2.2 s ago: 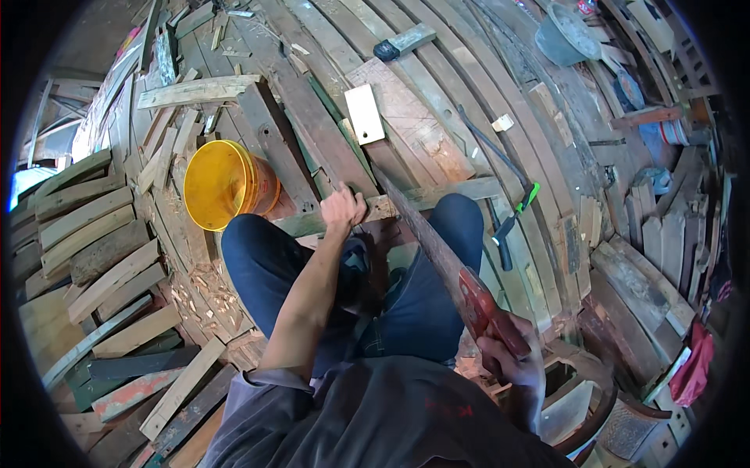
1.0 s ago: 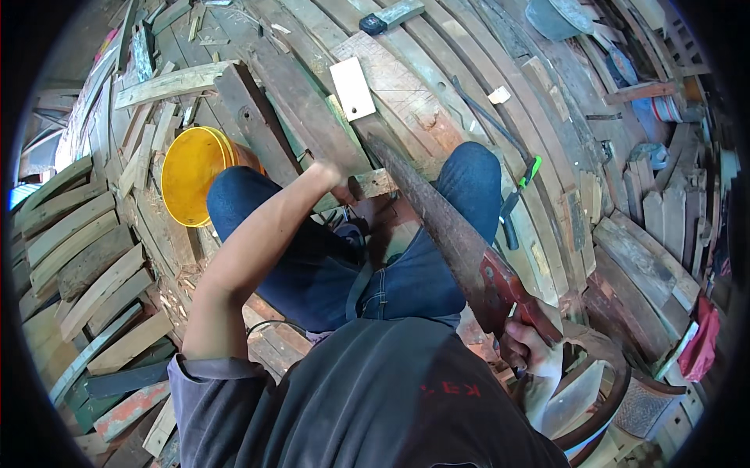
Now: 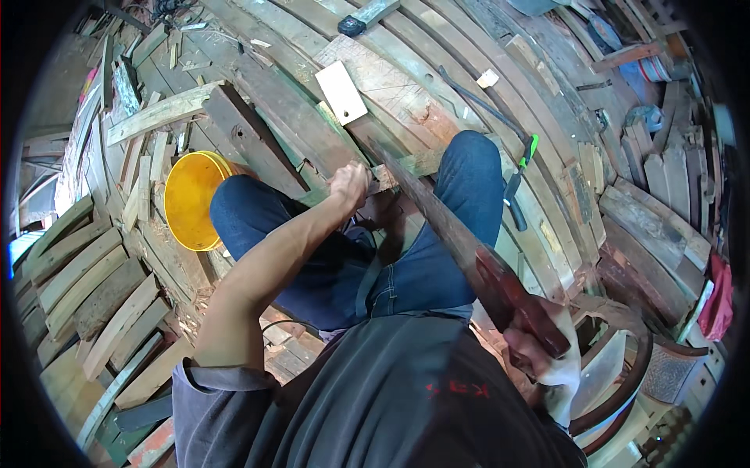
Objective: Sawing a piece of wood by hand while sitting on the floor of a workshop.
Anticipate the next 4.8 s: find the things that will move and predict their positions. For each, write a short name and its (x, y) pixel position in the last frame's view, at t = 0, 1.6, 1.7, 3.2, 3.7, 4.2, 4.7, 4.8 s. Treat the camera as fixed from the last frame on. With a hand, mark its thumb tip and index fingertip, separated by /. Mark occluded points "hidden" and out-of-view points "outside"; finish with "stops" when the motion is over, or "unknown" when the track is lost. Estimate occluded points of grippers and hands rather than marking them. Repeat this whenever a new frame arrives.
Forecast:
hand saw with red-brown handle: (462, 246) (476, 242) (474, 242) (485, 215) (522, 212) (528, 221) (504, 207) (496, 201)
long weathered wooden plank: (380, 177) (384, 176) (383, 176) (375, 139) (381, 101) (386, 108) (390, 127) (389, 128)
left hand: (353, 190)/(354, 180) (356, 192)/(356, 177) (355, 192)/(355, 177) (347, 158)/(350, 126) (364, 116)/(369, 83) (355, 122)/(363, 91) (353, 149)/(368, 107) (353, 150)/(369, 107)
right hand: (507, 333)/(518, 328) (526, 315)/(526, 309) (526, 314)/(527, 308) (526, 307)/(527, 314) (538, 303)/(541, 313) (538, 311)/(541, 322) (517, 304)/(521, 312) (510, 303)/(514, 311)

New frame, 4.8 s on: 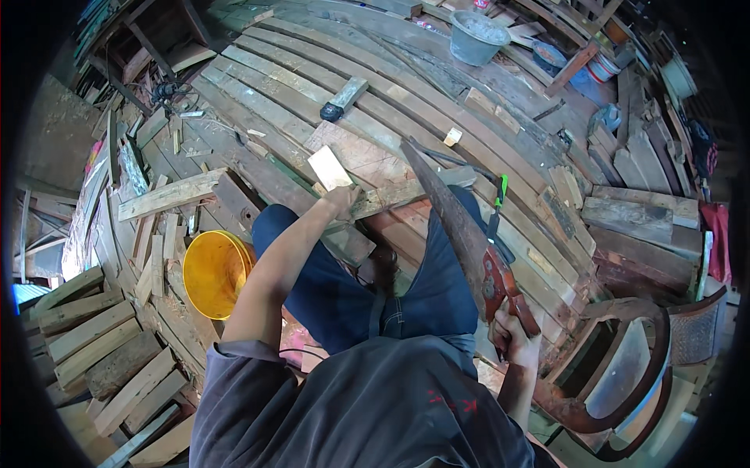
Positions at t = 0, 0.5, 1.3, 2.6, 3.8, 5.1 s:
hand saw with red-brown handle: (466, 234) (418, 238) (422, 240) (424, 249) (439, 245) (424, 234)
left hand: (347, 223)/(354, 183) (358, 222)/(355, 193) (358, 224)/(356, 200) (362, 186)/(349, 195) stops
right hand: (500, 312)/(506, 319) (455, 292)/(461, 298) (463, 301)/(469, 304) (453, 310)/(461, 316) (472, 315)/(478, 319) (450, 302)/(459, 306)

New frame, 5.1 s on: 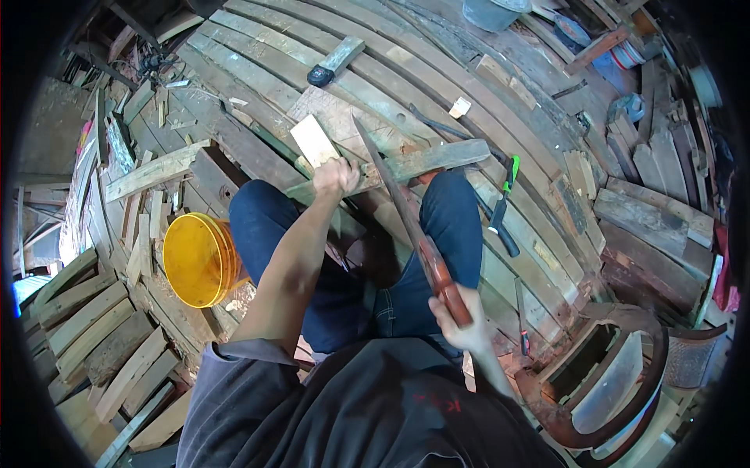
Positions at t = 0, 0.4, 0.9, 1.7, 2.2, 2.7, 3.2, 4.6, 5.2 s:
hand saw with red-brown handle: (412, 228) (414, 234) (425, 251) (422, 238) (417, 228) (413, 227) stops
long weathered wooden plank: (377, 173) (373, 174) (371, 175) (370, 176) (367, 181) (367, 178) (367, 175) (355, 179) (355, 179)
left hand: (353, 162)/(338, 169) (353, 162)/(341, 171) (351, 163)/(338, 172) (354, 161)/(340, 172) (356, 166)/(343, 177) (354, 162)/(338, 170) (357, 160)/(337, 169) (412, 288)/(416, 279) (420, 289)/(417, 275)
right hand: (437, 312)/(447, 316) (444, 321)/(456, 329) (449, 338)/(462, 343) (452, 328)/(464, 335) (443, 320)/(456, 325) (439, 308)/(454, 312) (439, 308)/(453, 311) (443, 299)/(453, 304) (437, 300)/(449, 305)

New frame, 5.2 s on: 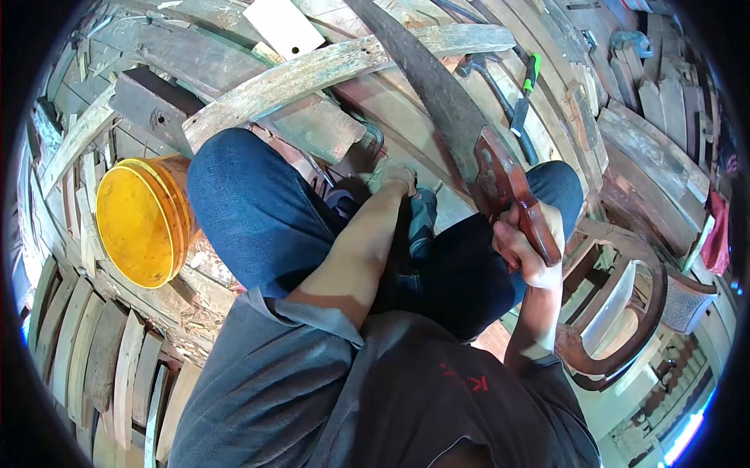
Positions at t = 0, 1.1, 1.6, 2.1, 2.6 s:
left hand: (416, 197)/(409, 181) (415, 201)/(418, 195) stops
right hand: (498, 229)/(516, 236) (486, 232)/(502, 235) (480, 233)/(497, 234) (481, 229)/(498, 227) (487, 225)/(503, 226)

